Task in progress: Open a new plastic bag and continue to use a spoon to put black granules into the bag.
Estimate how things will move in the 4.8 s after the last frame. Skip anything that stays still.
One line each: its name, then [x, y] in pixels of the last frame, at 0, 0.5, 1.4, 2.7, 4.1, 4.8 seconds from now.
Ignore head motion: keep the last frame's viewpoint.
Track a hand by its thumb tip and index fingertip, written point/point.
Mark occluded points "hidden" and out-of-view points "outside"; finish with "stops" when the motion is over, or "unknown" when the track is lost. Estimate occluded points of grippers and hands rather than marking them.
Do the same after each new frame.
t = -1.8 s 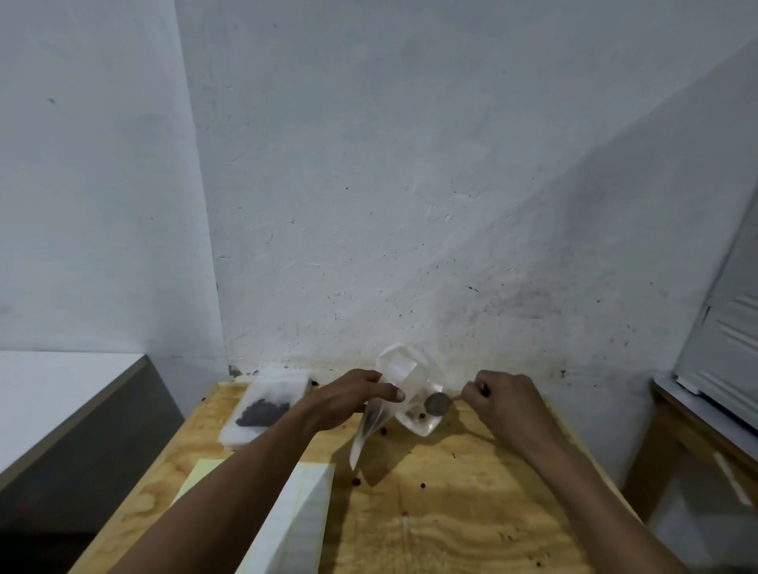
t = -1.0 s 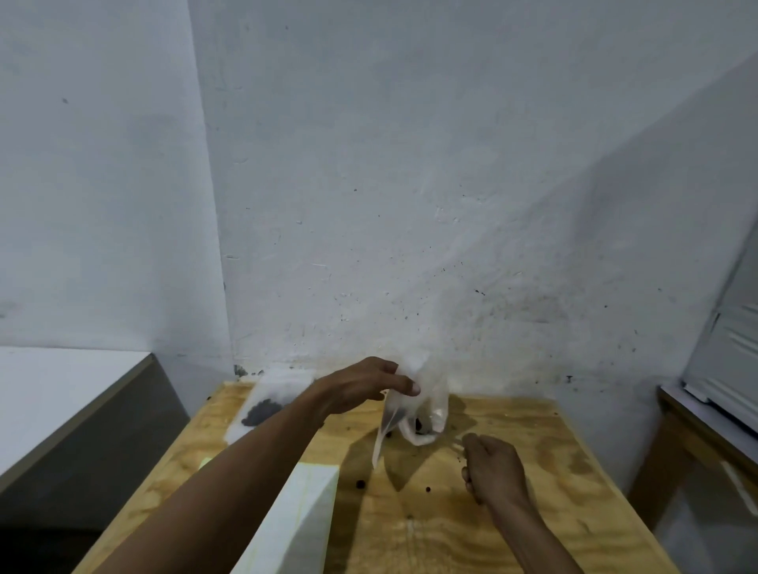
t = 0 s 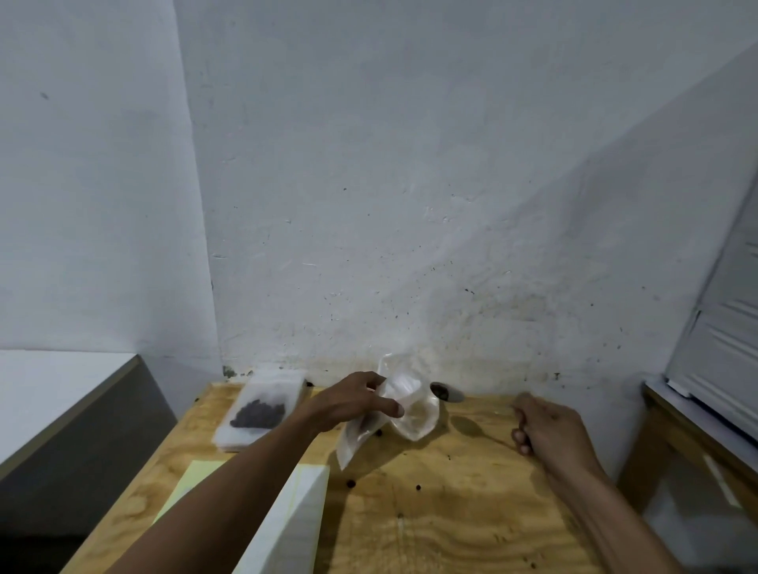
metal spoon: [480, 401] [480, 364] [485, 387] hidden hidden [478, 439]
crumpled open plastic bag: [411, 399] [385, 406] stops
clear pouch of black granules: [358, 432] [374, 426] [380, 416] [418, 398] [359, 395] [263, 387]
left hand: [403, 411]/[397, 391] [401, 398]/[403, 396] [404, 386]/[403, 380] [400, 343]/[396, 355] [340, 331]/[343, 340] [244, 359]/[250, 361]
right hand: [519, 400]/[524, 423] [503, 359]/[522, 391] [512, 397]/[500, 399] [416, 425]/[414, 408] [391, 338]/[393, 364] [281, 402]/[286, 404]

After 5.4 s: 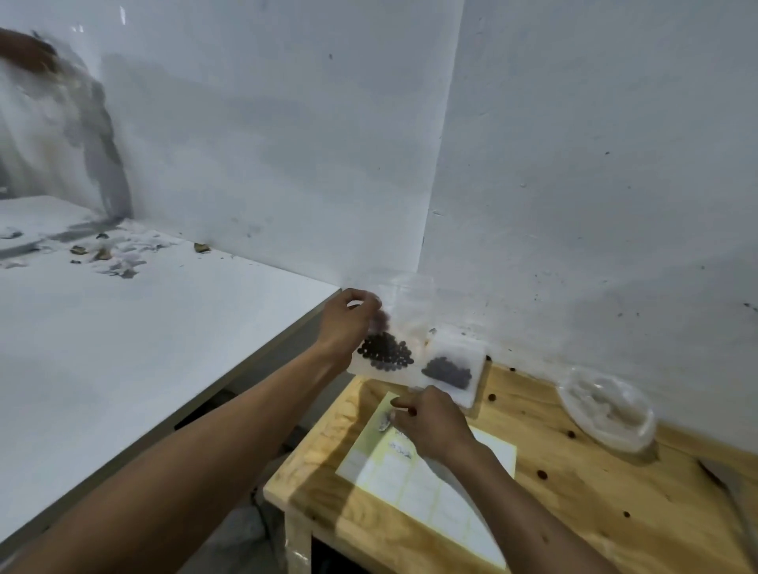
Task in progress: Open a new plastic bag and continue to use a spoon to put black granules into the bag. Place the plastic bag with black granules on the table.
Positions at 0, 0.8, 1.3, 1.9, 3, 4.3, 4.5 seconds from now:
clear pouch of black granules: [392, 334] [385, 339] [378, 336] [427, 352] [538, 372] outside outside
small white label: hidden hidden [384, 428] [442, 354] [550, 338] outside outside
left hand: [376, 300]/[379, 303] [373, 306]/[373, 312] [361, 304]/[364, 308] [412, 310]/[416, 316] [547, 336]/[541, 331] outside outside
right hand: [395, 412]/[389, 411] [390, 419]/[382, 425] [401, 441]/[391, 414] [441, 349]/[443, 362] [558, 335]/[595, 332] outside outside

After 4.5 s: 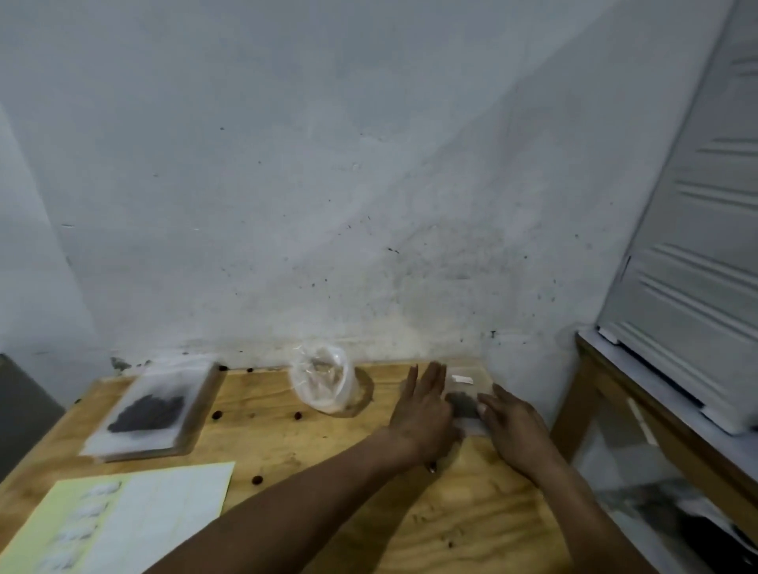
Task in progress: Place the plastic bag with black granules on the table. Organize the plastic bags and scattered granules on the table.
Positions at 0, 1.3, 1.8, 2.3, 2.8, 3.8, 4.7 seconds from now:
clear pouch of black granules: [152, 409] [157, 405] [84, 402] [25, 419] [25, 421] [158, 401] [342, 366]
small white label: hidden hidden hidden hidden [90, 433] [159, 357] [347, 338]
left hand: [458, 426]/[449, 390] [142, 403]/[125, 416] [62, 366]/[63, 381] outside outside/[15, 388] [150, 360]/[160, 355] [313, 381]/[304, 361]
right hand: [481, 408]/[476, 398] [165, 422]/[182, 440] [127, 402]/[132, 400] [120, 482]/[128, 504] [100, 424]/[98, 437] [164, 348]/[206, 330] [353, 372]/[369, 357]

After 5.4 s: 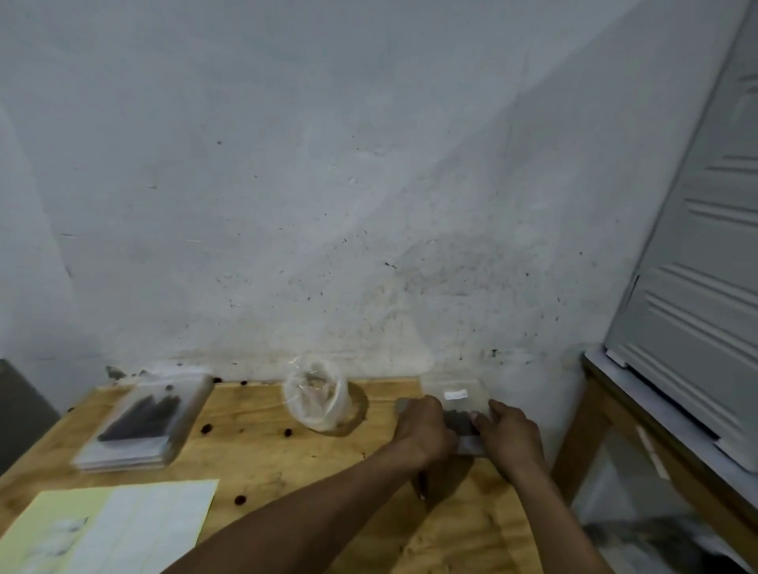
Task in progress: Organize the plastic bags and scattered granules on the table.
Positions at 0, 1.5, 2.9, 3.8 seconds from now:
clear pouch of black granules: [457, 414] [434, 413] stops
clear pouch of black granules: [144, 417] [140, 414] [23, 440] [89, 435]
small white label: [456, 394] [429, 393] stops
left hand: [455, 435]/[438, 422] [109, 416]/[100, 422] outside [54, 382]/[74, 386]
right hand: [478, 410]/[487, 408] [138, 412]/[144, 431] [74, 515]/[92, 521] [97, 394]/[94, 391]

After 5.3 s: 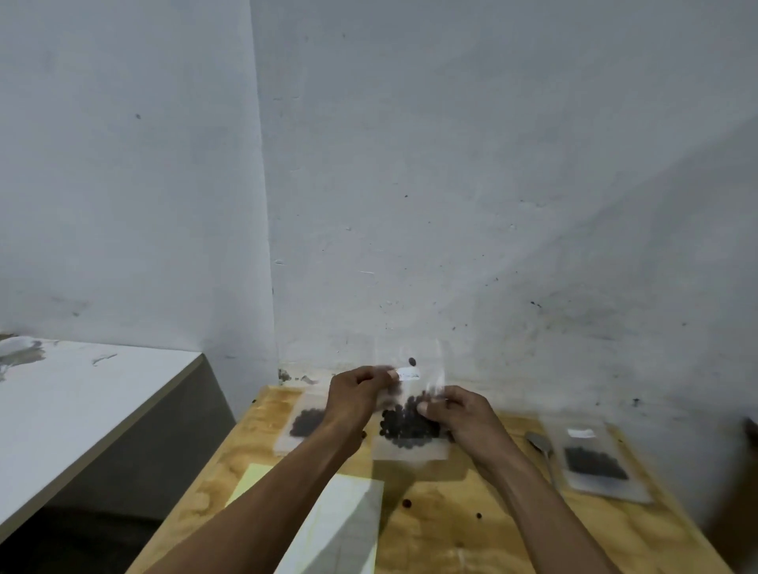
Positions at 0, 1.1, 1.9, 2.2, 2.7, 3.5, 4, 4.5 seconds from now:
clear pouch of black granules: [411, 408] [582, 453] [592, 449] stops
clear pouch of black granules: [306, 421] [306, 421] [306, 421] [318, 413] [288, 403] [245, 426] [244, 432] [293, 436]
small white label: [406, 374] [581, 427] stops
small white label: hidden hidden hidden hidden hidden hidden [231, 500] [289, 401]
left hand: [394, 378]/[395, 376] [605, 477]/[580, 455] [340, 389]/[326, 387] [307, 417]/[296, 417] [285, 363]/[286, 370] [244, 382]/[246, 387] [241, 385]/[247, 390] [287, 384]/[297, 390]
right hand: [420, 406]/[424, 401] [613, 441]/[619, 450] [372, 400]/[364, 408] [331, 419]/[339, 433] [332, 404]/[341, 396] [288, 506]/[290, 503] [265, 480]/[267, 500] [314, 390]/[320, 385]

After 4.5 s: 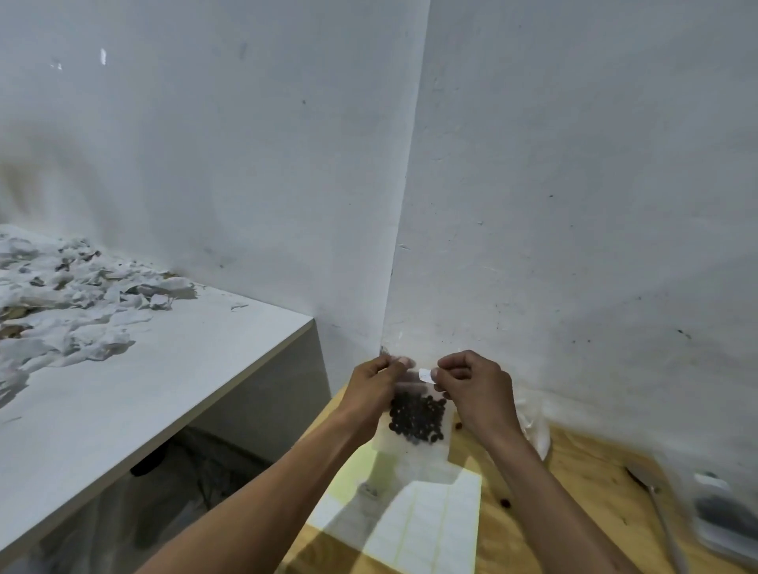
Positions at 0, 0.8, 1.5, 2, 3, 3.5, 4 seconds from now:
clear pouch of black granules: [417, 408] [441, 406] [467, 403] [653, 435] [747, 508] [739, 511] [739, 511]
small white label: [425, 375] [442, 371] [471, 369] [651, 402] [736, 480] [725, 479] [725, 479]
left hand: [407, 360]/[413, 368] [438, 371]/[438, 371] [459, 366]/[460, 367] [623, 449]/[597, 426] [727, 500]/[690, 476] [491, 363]/[484, 354] [392, 408]/[384, 382]
right hand: [433, 371]/[440, 368] [450, 368]/[470, 374] [476, 382]/[476, 384] [664, 444]/[676, 436] outside [539, 378]/[532, 377] [430, 415]/[443, 419]

